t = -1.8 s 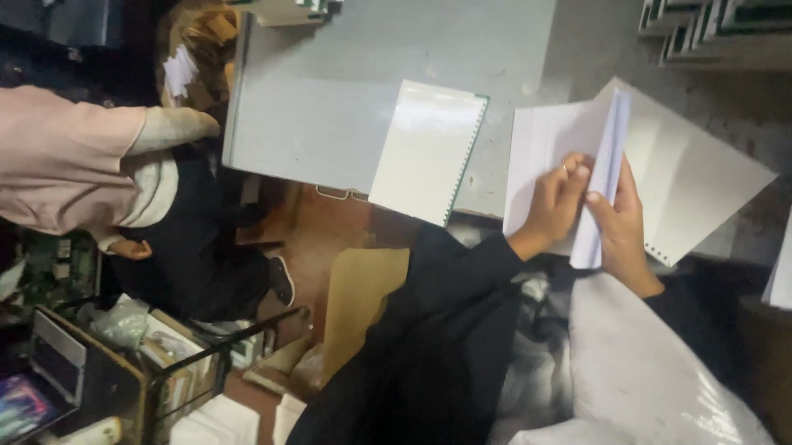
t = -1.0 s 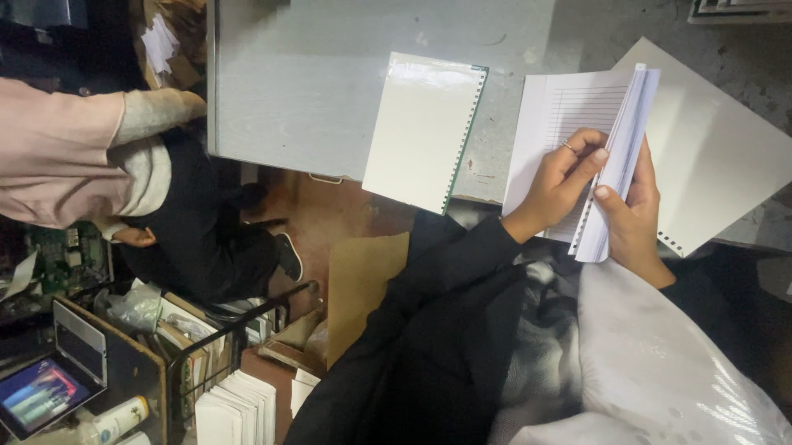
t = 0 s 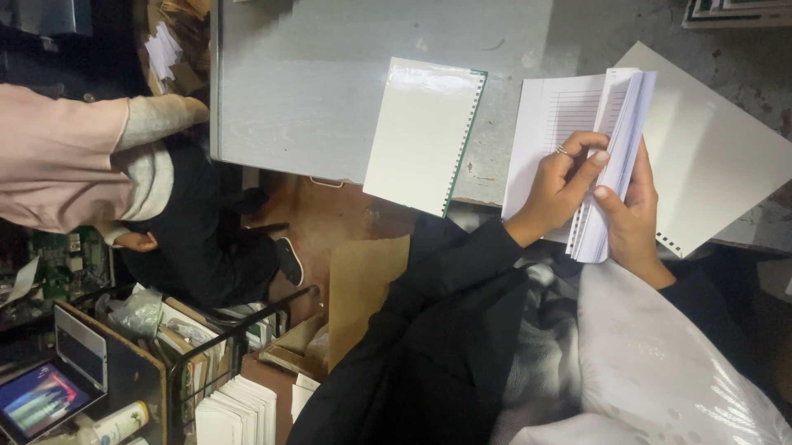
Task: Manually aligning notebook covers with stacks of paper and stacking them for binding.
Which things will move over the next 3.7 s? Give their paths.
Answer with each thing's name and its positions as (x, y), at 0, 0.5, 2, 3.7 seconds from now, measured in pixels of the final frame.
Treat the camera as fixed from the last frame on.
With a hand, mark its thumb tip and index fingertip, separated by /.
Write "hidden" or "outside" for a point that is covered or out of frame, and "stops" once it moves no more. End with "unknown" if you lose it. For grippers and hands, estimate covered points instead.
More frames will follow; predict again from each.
left hand: (601, 157)/(610, 146) (590, 154)/(608, 138) (601, 158)/(607, 146) (583, 152)/(587, 148)
right hand: (597, 183)/(621, 123) (598, 184)/(624, 124) (595, 183)/(621, 127) (627, 179)/(684, 133)

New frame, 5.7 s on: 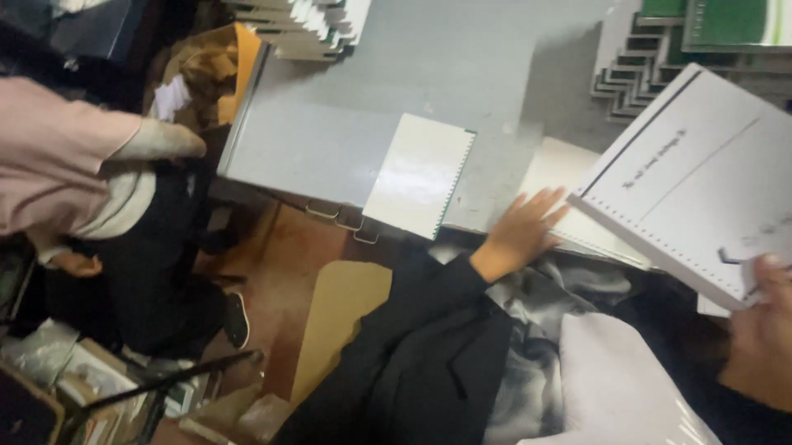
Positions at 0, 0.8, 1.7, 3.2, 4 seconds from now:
stack of punched lined pages: (699, 185) (564, 192) (565, 205) (549, 203) (549, 203)
white punched notebook back cover: (584, 204) (551, 224) (551, 224) hidden hidden
left hand: (554, 241)/(568, 204) (487, 193)/(485, 173) (485, 196)/(491, 179) (484, 202)/(476, 190) (477, 191)/(479, 189)
right hand: (761, 256)/(771, 237) (596, 220)/(607, 217) (611, 228)/(612, 222) (594, 241)/(609, 226) (606, 231)/(609, 228)

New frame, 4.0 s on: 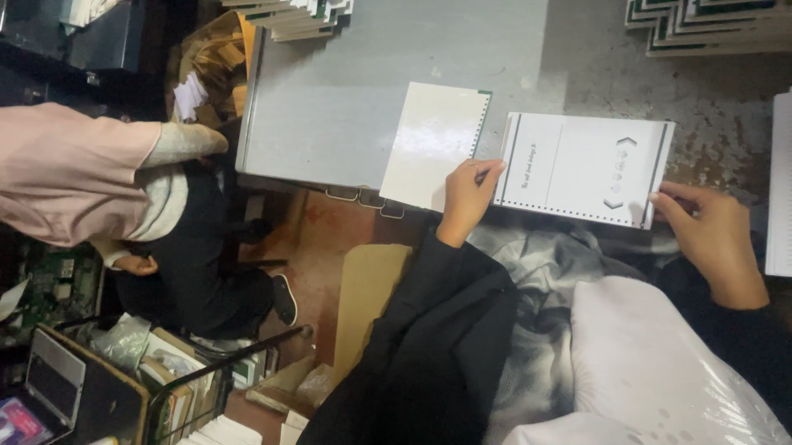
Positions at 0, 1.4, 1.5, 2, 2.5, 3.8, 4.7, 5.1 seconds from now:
green and white notebook front cover: (434, 145) (434, 145) (434, 141) (443, 113) (607, 147) (583, 162) (563, 199) (565, 209)
left hand: (501, 166)/(503, 163) (482, 217)/(454, 156) (460, 210)/(443, 160) (407, 185)/(402, 170) (503, 188)/(491, 160) (496, 195)/(492, 175) (493, 235)/(490, 248) (484, 216)/(487, 213)
right hand: (655, 197)/(659, 192) (632, 234)/(671, 180) (640, 228)/(684, 176) (569, 255)/(558, 231) (662, 205)/(681, 165) (638, 205)/(667, 170) (646, 234)/(632, 232) (637, 243)/(637, 231)

